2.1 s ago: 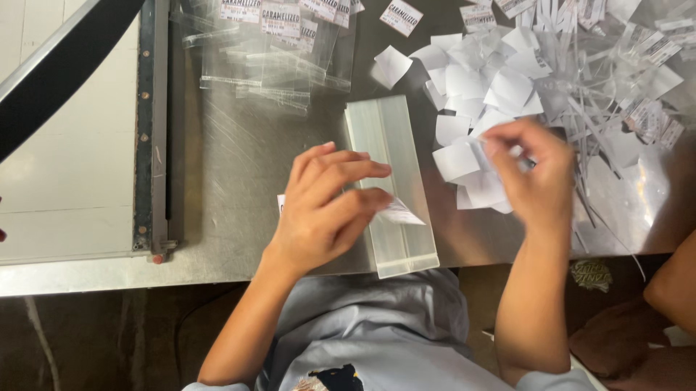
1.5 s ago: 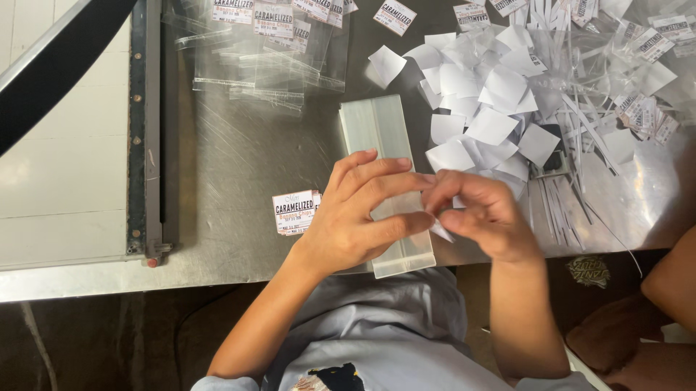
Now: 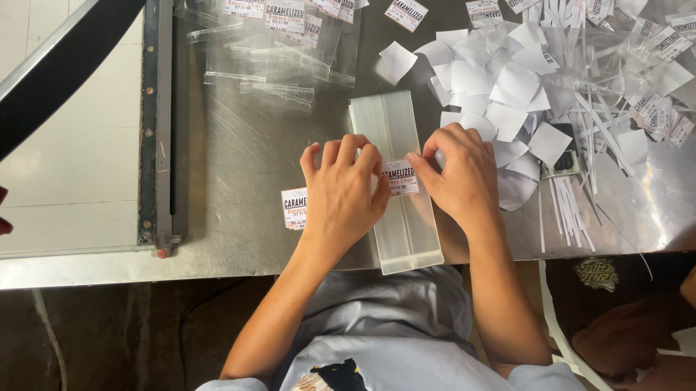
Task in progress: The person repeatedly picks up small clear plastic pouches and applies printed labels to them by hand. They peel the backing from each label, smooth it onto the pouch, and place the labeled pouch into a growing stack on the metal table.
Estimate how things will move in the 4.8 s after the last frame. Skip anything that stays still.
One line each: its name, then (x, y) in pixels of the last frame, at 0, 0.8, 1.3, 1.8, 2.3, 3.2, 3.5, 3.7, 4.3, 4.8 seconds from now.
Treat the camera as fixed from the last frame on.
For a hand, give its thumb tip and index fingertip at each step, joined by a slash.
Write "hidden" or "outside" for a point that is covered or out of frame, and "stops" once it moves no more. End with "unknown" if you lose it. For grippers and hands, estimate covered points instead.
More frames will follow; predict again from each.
printed Caramelized label: (398, 177) (395, 173) (285, 19) stops
printed Caramelized label: (296, 206) (296, 206) (296, 206) (305, 210) (356, 213) (362, 224) (370, 218) (379, 206) (420, 234) (412, 188)
clear plastic pouch: (397, 181) (395, 182) (283, 37) stops
left hand: (383, 179)/(375, 171) (380, 188)/(375, 182) (312, 194)/(304, 157) (320, 191)/(318, 185) (372, 203)/(365, 197) (386, 213)/(380, 210) (388, 202)/(384, 200) (392, 209)/(399, 202) (423, 222)/(427, 217) (413, 189)/(411, 169)
right hand: (411, 159)/(428, 161) (458, 133)/(470, 139) (397, 167)/(407, 168) (353, 196)/(352, 184) (392, 200)/(387, 198) (399, 213)/(398, 209) (398, 202)/(399, 196) (411, 208)/(404, 203) (449, 210)/(440, 202) (431, 186)/(438, 179)

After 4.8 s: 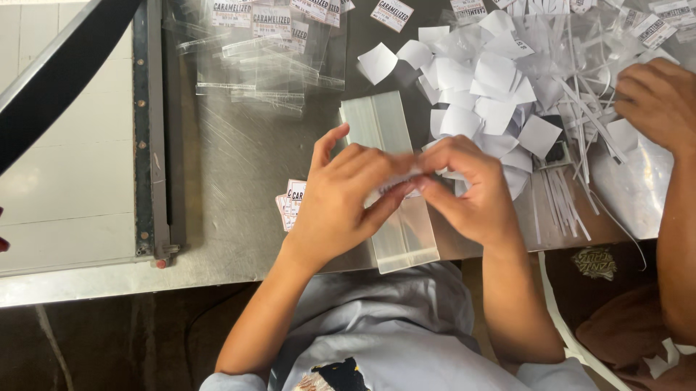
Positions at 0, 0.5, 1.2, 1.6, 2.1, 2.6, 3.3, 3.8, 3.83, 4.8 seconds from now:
printed Caramelized label: (400, 186) (391, 179) (392, 180) (391, 178) (341, 113) (274, 27) stops
printed Caramelized label: (298, 199) (298, 199) (298, 199) (298, 199) (298, 199) (312, 197) (354, 217) (360, 218) (361, 220) (377, 205)
clear plastic pouch: (390, 181) (390, 181) (390, 181) (392, 182) (269, 49) stops
left hand: (402, 187)/(399, 168) (378, 179)/(367, 184) (383, 192)/(374, 177) (407, 270)/(397, 215) (229, 74)/(228, 64) (319, 198)/(312, 168) (369, 208)/(363, 200) (379, 213)/(376, 208) (379, 212)/(377, 206) (385, 198)/(383, 191)
right hand: (420, 184)/(427, 177) (402, 164)/(413, 161) (406, 155)/(420, 159) (413, 149)/(427, 153) (423, 143)/(436, 152) (415, 150)/(427, 157) (392, 209)/(384, 207) (394, 211)/(396, 207) (394, 209)/(396, 204) (398, 195)/(400, 191)

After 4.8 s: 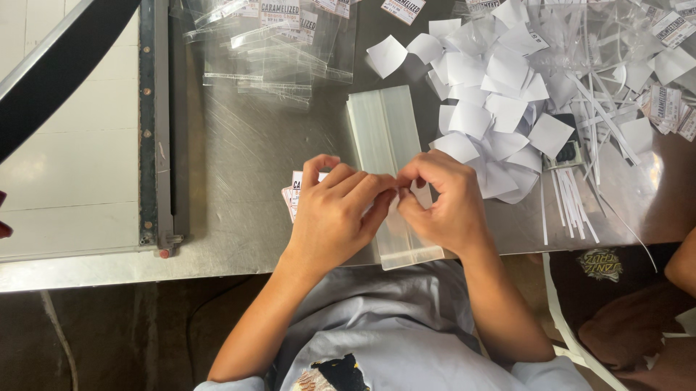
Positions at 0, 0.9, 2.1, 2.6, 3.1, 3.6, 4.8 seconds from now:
printed Caramelized label: (383, 201) (412, 190) (400, 177) (397, 174) (396, 174) (278, 12) (278, 12)
printed Caramelized label: (299, 185) (299, 185) (299, 185) (299, 185) (299, 185) (301, 196) (350, 208)
clear plastic pouch: (396, 177) (396, 177) (396, 177) (397, 175) (398, 179) (276, 30) (276, 30)
left hand: (392, 194)/(390, 187) (404, 183)/(410, 169) (404, 228)/(395, 184) (413, 264)/(398, 212) (368, 193)/(375, 177) (294, 101)/(300, 78) (362, 195)/(359, 191)
right hand: (405, 191)/(407, 187) (426, 187)/(431, 174) (420, 146)/(434, 145) (455, 144)/(465, 104) (463, 133)/(472, 122) (326, 197)/(332, 166) (378, 201)/(378, 193)

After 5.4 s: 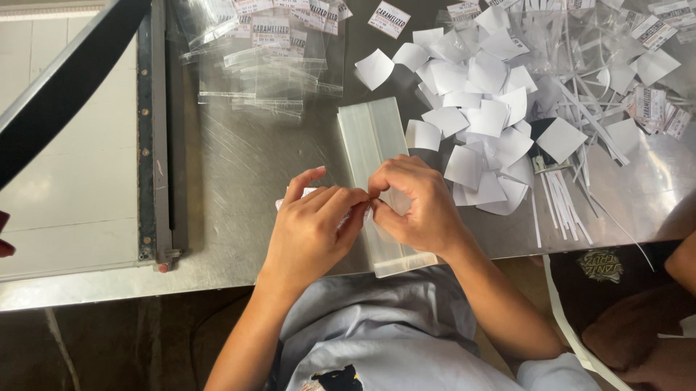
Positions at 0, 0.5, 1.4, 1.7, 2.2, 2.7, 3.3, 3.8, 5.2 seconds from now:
printed Caramelized label: (353, 214) (372, 218) (395, 173) (387, 178) (387, 176) (386, 176) (274, 34) stops
printed Caramelized label: hidden hidden (302, 203) (302, 203) (302, 203) (302, 203) (302, 203) (305, 202) (345, 218)
clear plastic pouch: (387, 187) (387, 187) (387, 187) (387, 187) (387, 187) (388, 185) (273, 53) stops
left hand: (365, 205)/(363, 201) (375, 214)/(371, 216) (382, 176)/(371, 182) (376, 180)/(364, 191) (393, 215)/(383, 185) (409, 274)/(394, 225) (325, 171)/(331, 154) (309, 160)/(308, 130) (359, 206)/(355, 205)
right hand: (379, 205)/(379, 199) (401, 200)/(393, 194) (409, 158)/(416, 158) (399, 166)/(409, 162) (409, 154)/(419, 151) (408, 150)/(419, 149) (425, 137)/(434, 138) (328, 213)/(331, 184) (367, 202)/(374, 200)

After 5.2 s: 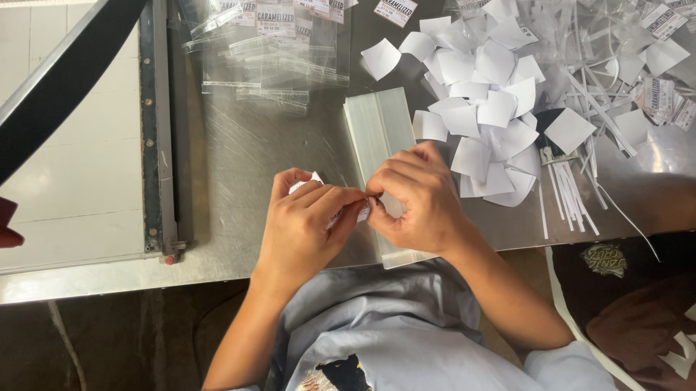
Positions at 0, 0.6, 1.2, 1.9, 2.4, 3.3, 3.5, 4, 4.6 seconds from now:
printed Caramelized label: (348, 214) (380, 208) (404, 161) (392, 170) (392, 172) (391, 173) (360, 136) (268, 27) (268, 27)
clear plastic pouch: (391, 178) (391, 178) (391, 178) (391, 178) (394, 176) (392, 178) (296, 70) (271, 50) (271, 50)
white label backing paper: (348, 215) (407, 202) hidden hidden hidden hidden hidden hidden hidden
left hand: (362, 202)/(359, 201) (381, 215)/(373, 218) (386, 170)/(373, 152) (380, 181)/(369, 189) (413, 260)/(397, 211) (399, 228)/(394, 221) (249, 119)/(250, 104) (307, 188)/(296, 164) (316, 198)/(312, 190)
right hand: (371, 198)/(378, 196) (434, 184)/(430, 178) (422, 161)/(429, 157) (403, 160)/(413, 156) (416, 143)/(428, 144) (431, 130)/(443, 137) (421, 134)/(433, 141) (323, 197)/(320, 173) (334, 197)/(333, 192)

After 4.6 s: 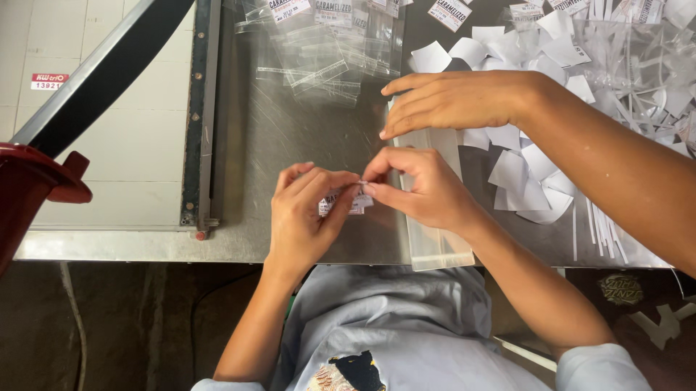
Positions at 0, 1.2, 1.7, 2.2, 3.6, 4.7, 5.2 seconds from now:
printed Caramelized label: (341, 197) (407, 257) (414, 261) (455, 215) (660, 219) (484, 125) (435, 179)
stack of clear plastic pouches: (432, 182) (432, 182) (432, 182) (432, 182) (489, 215) (420, 190) (423, 190)
left hand: (356, 189)/(353, 181) (406, 256)/(402, 251) (421, 260)/(429, 257) (451, 197)/(457, 184) (406, 193)/(405, 172) (401, 196)/(377, 151) (418, 188)/(409, 190)
right hand: (372, 191)/(371, 186) (415, 247)/(421, 245) (445, 258)/(436, 253) (468, 221)/(475, 204) (565, 238)/(654, 230) (481, 174)/(486, 130) (445, 169)/(448, 172)

